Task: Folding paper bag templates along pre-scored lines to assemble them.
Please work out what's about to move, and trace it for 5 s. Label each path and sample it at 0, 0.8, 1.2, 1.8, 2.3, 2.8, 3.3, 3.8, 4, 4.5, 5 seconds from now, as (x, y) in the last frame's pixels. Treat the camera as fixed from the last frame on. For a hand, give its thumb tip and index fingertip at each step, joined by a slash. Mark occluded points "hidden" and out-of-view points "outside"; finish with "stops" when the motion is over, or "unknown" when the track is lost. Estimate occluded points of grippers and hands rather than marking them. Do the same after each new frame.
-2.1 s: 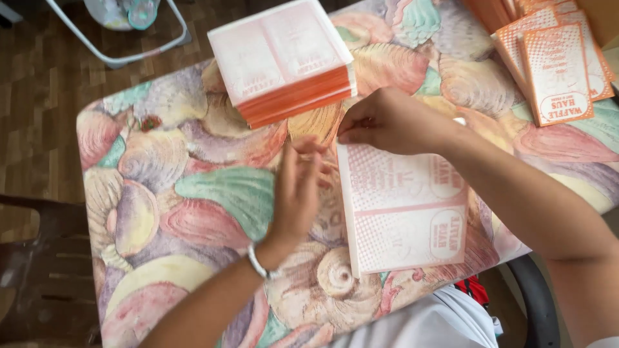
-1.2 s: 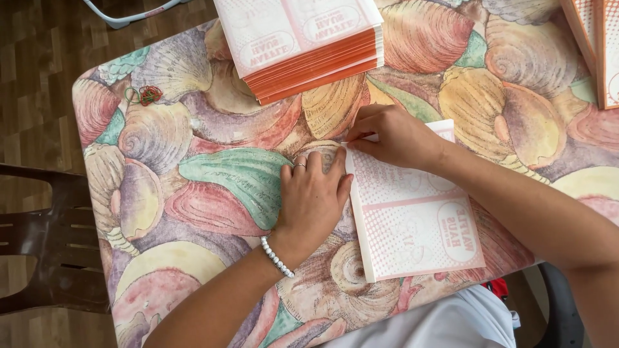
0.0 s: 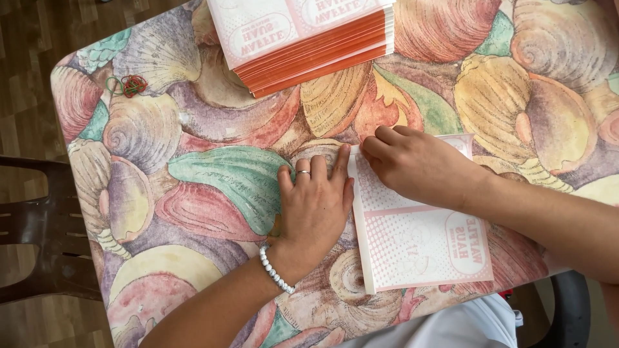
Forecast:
left hand: (352, 183)/(346, 148) (344, 190)/(373, 140) (359, 177)/(372, 140) (363, 178)/(382, 145) (372, 177)/(392, 143) (381, 172)/(405, 141) (387, 170)/(415, 141) (390, 168)/(418, 143) (379, 168)/(400, 150) (375, 169)/(388, 153) (372, 166)/(387, 147)
right hand: (378, 153)/(389, 161) (385, 154)/(389, 153) (452, 147)/(451, 146) (454, 151)/(450, 150) (444, 153)/(439, 144) (442, 148)/(447, 147) (465, 144)/(466, 144) (446, 146)/(440, 146) (456, 152)/(452, 153) (427, 150)/(423, 153) (408, 150)/(404, 151)

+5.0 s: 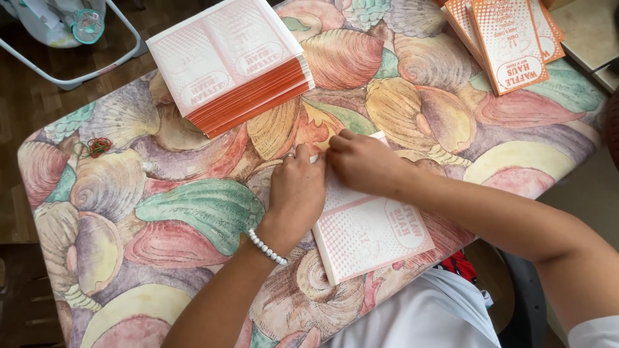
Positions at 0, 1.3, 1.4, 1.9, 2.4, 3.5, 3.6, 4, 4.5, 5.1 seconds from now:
orange and white paper bag template: (366, 206) (368, 206) (362, 195) (351, 115) (357, 150) (343, 137) (343, 137) (332, 152) (308, 167) (316, 161)
left hand: (312, 174)/(321, 158) (322, 171)/(311, 164) (322, 160)/(312, 157) (299, 132)/(292, 121) (291, 137)/(294, 127) (303, 144)/(299, 128) (302, 144)/(301, 128) (292, 142)/(295, 129) (290, 140)/(296, 136) (299, 148)/(294, 140)
right hand: (339, 157)/(338, 159) (370, 136)/(373, 138) (358, 123)/(360, 113) (360, 116)/(364, 101) (375, 127)/(371, 123) (342, 139)/(348, 124) (342, 138)/(352, 125) (352, 151)/(365, 98) (335, 192)/(342, 171) (347, 157)/(358, 152)

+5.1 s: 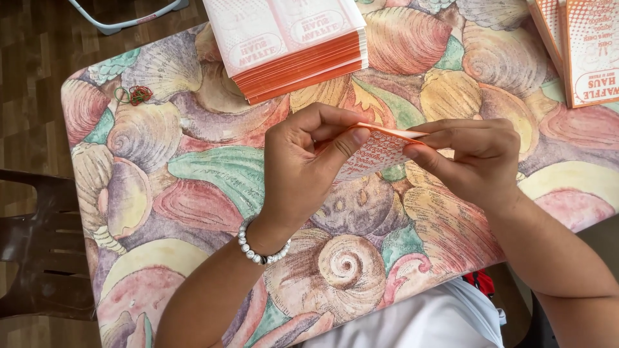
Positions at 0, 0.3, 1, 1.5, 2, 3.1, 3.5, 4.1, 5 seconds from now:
orange and white paper bag template: (375, 150) (372, 152) (372, 155) (392, 142) (393, 144) (357, 139) (377, 144) (389, 145) (395, 132)
left hand: (367, 133)/(362, 123) (365, 134)/(360, 122) (357, 128)/(360, 117) (355, 129)/(353, 113) (358, 124)/(354, 116) (332, 114)/(330, 118) (341, 131)/(341, 128) (349, 120)/(348, 121) (341, 132)/(338, 123)
right hand: (406, 151)/(418, 148) (404, 153)/(416, 156) (408, 173)/(419, 155) (426, 135)/(432, 124) (440, 129)/(455, 116) (391, 177)/(399, 147) (421, 143)/(430, 113) (439, 136)/(451, 124) (350, 151)/(356, 151)

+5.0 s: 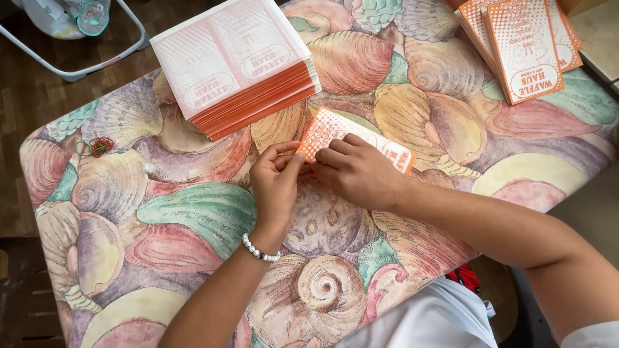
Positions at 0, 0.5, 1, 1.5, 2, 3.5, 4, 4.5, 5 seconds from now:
orange and white paper bag template: (353, 147) (357, 133) (362, 138) (361, 136) (364, 138) (368, 137) (359, 137) (354, 142) (359, 137)
left hand: (302, 154)/(299, 145) (310, 153)/(306, 152) (332, 172)/(328, 144) (328, 179)/(326, 143) (329, 179)/(327, 141) (325, 180)/(324, 142) (329, 180)/(326, 140) (328, 181)/(325, 140) (328, 180)/(321, 138)
right hand: (312, 172)/(319, 170) (332, 164)/(340, 165) (345, 179)/(348, 176) (373, 169)/(371, 166) (409, 153)/(400, 156) (405, 115)/(398, 108) (391, 166)/(389, 156) (358, 128)/(345, 116) (378, 172)/(368, 166)

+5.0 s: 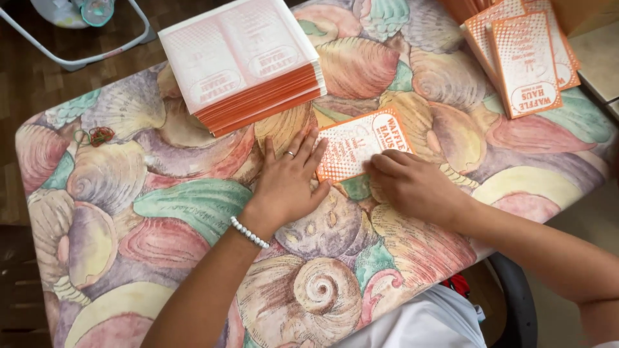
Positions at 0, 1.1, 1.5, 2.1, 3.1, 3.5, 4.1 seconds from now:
orange and white paper bag template: (360, 146) (355, 150) (358, 146) (380, 144) (462, 66) stops
left hand: (329, 186)/(325, 144) (318, 138)/(303, 127) (322, 138)/(312, 134) (339, 131)/(334, 132) (320, 190)/(315, 172) (281, 165)/(274, 153) (219, 94)/(166, 70)
right hand: (379, 181)/(369, 175) (329, 137)/(327, 130) (330, 139)/(326, 128) (430, 103)/(435, 94) (427, 71)/(435, 48) (339, 71)/(340, 50) (254, 58)/(249, 59)

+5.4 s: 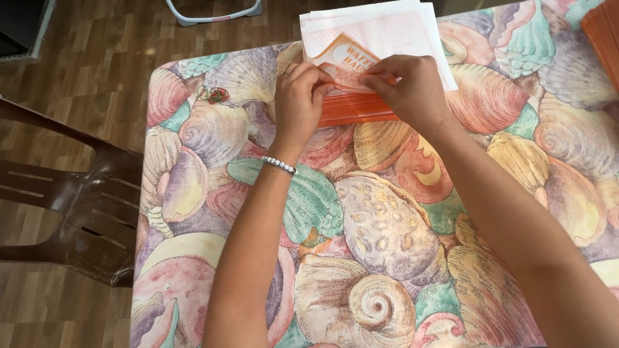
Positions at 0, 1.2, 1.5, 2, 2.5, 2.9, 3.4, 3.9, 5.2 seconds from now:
orange and white paper bag template: (375, 50) (404, 50) (409, 146) (436, 137) (438, 138) (433, 137) (435, 141) (435, 142) (416, 239)
left hand: (333, 83)/(331, 85) (332, 82)/(332, 84) (389, 141)/(373, 142) (379, 150)/(374, 138) (372, 149)/(364, 135) (365, 149)/(364, 138) (369, 148)/(363, 128) (367, 149)/(370, 130) (353, 190)/(357, 187)
right hand: (362, 77)/(366, 77) (406, 84)/(427, 70) (399, 212)/(396, 189) (484, 150)/(491, 138) (482, 165)/(501, 132) (482, 160)/(496, 142) (477, 160)/(484, 149) (476, 164)/(522, 126) (404, 189)/(406, 190)

